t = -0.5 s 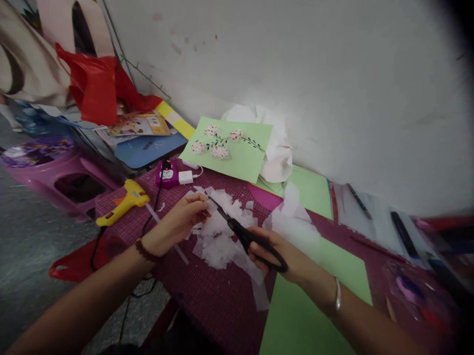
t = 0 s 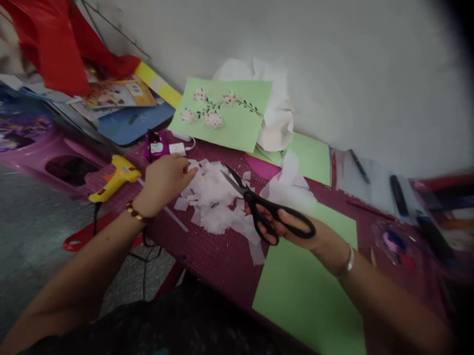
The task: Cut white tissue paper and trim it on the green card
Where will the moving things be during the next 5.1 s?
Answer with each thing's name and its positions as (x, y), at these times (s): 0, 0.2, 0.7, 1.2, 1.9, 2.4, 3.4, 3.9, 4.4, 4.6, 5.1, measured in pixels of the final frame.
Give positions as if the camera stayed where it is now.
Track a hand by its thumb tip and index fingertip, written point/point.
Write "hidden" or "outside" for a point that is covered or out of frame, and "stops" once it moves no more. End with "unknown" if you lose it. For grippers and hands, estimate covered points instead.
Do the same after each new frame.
black-handled scissors: (259, 203) (268, 211) (290, 219) (308, 244) (281, 230) (247, 210) (242, 209) stops
white tissue strip: (241, 221) (241, 221) (241, 221) (248, 225) (221, 175) (211, 180) (199, 178) (211, 177) (202, 175) (205, 175) (213, 179)
left hand: (198, 172)/(187, 178) (212, 184)/(214, 171) (215, 183)/(220, 170) (242, 229)/(248, 229) (227, 179)/(220, 175) (216, 187)/(216, 185) (201, 178)/(194, 178) (209, 181)/(201, 184) (201, 179)/(194, 179) (206, 178)/(199, 182) (212, 180)/(205, 186)
right hand: (277, 211)/(256, 219) (288, 222)/(264, 228) (316, 233)/(282, 232) (341, 285)/(286, 241) (290, 255)/(268, 227) (245, 225)/(235, 207) (242, 224)/(233, 209) (234, 225)/(228, 212) (245, 225)/(233, 207) (243, 230)/(232, 209) (239, 226)/(231, 209)

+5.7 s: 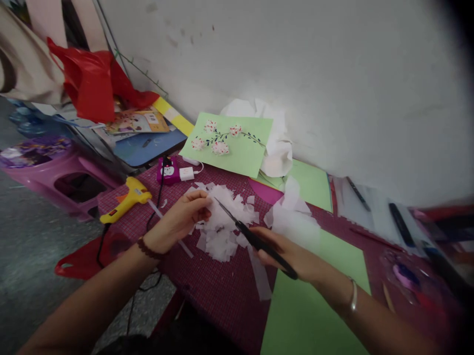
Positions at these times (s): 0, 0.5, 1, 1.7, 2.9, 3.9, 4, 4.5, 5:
black-handled scissors: (251, 237) (249, 232) (284, 240) (318, 264) (265, 245) (268, 241) (266, 242) (261, 239) (262, 241)
white tissue strip: (213, 201) (216, 203) (205, 196) hidden hidden hidden hidden hidden hidden
white tissue strip: (260, 275) (260, 275) (260, 275) (263, 278) (232, 213) (228, 208) (228, 209) (231, 209) (222, 205)
left hand: (215, 202)/(208, 202) (221, 207)/(212, 209) (212, 201)/(212, 198) (257, 265)/(259, 273) (233, 213)/(216, 223) (229, 210)/(222, 210) (230, 211)/(221, 213) (231, 214)/(222, 216) (222, 208)/(214, 210)
right hand: (252, 254)/(242, 237) (251, 247)/(241, 238) (310, 262)/(279, 255) (343, 288)/(312, 281) (270, 267)/(251, 236) (279, 259)/(256, 238) (275, 262)/(255, 239) (261, 257)/(249, 238) (268, 261)/(250, 237)

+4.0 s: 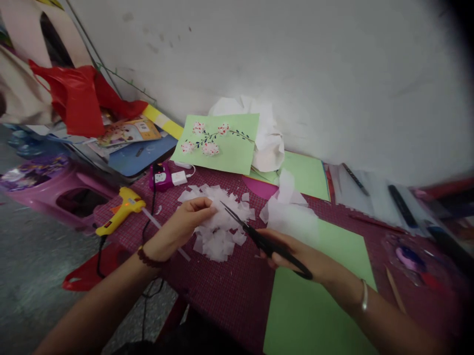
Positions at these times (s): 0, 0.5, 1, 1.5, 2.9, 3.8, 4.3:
black-handled scissors: (259, 239) (254, 236) (255, 238) (250, 235) (247, 234) (258, 232) (298, 256)
white tissue strip: (219, 209) (222, 209) (212, 206) (217, 210) (207, 209) (213, 206) hidden
left hand: (220, 211)/(213, 214) (222, 214)/(214, 217) (212, 209)/(205, 211) (220, 212)/(213, 216) (215, 210)/(207, 216) (214, 183)/(227, 184) (206, 184)/(204, 191)
right hand: (267, 258)/(250, 236) (254, 254)/(243, 236) (260, 257)/(245, 235) (249, 255)/(240, 238) (243, 252)/(237, 238) (279, 249)/(255, 248) (330, 291)/(297, 277)

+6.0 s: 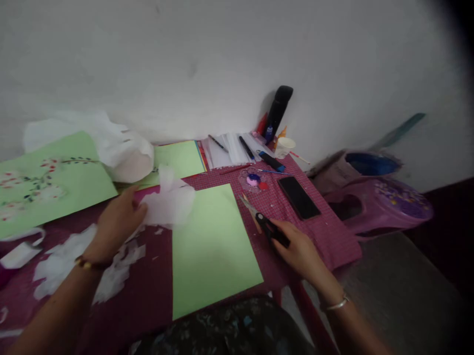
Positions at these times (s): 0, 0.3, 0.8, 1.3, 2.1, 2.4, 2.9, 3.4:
black-handled scissors: (267, 224) (292, 227) (290, 224) (292, 228) stops
left hand: (150, 206)/(146, 195) (207, 264)/(217, 255) (214, 291)/(229, 268) unknown
right hand: (274, 239)/(267, 221) (300, 239)/(295, 225) (294, 229)/(289, 221) (257, 249)/(251, 246) (239, 235)/(239, 232) (237, 242)/(232, 241) unknown

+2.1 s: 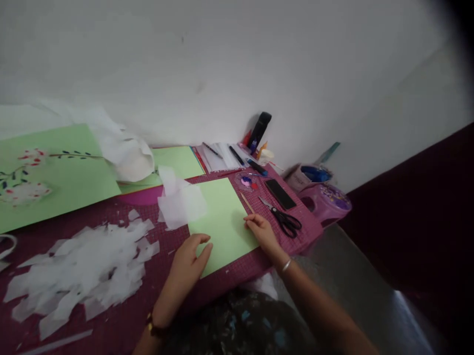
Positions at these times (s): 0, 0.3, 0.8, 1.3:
right hand: (247, 223)/(244, 221) (244, 230)/(240, 230) unknown

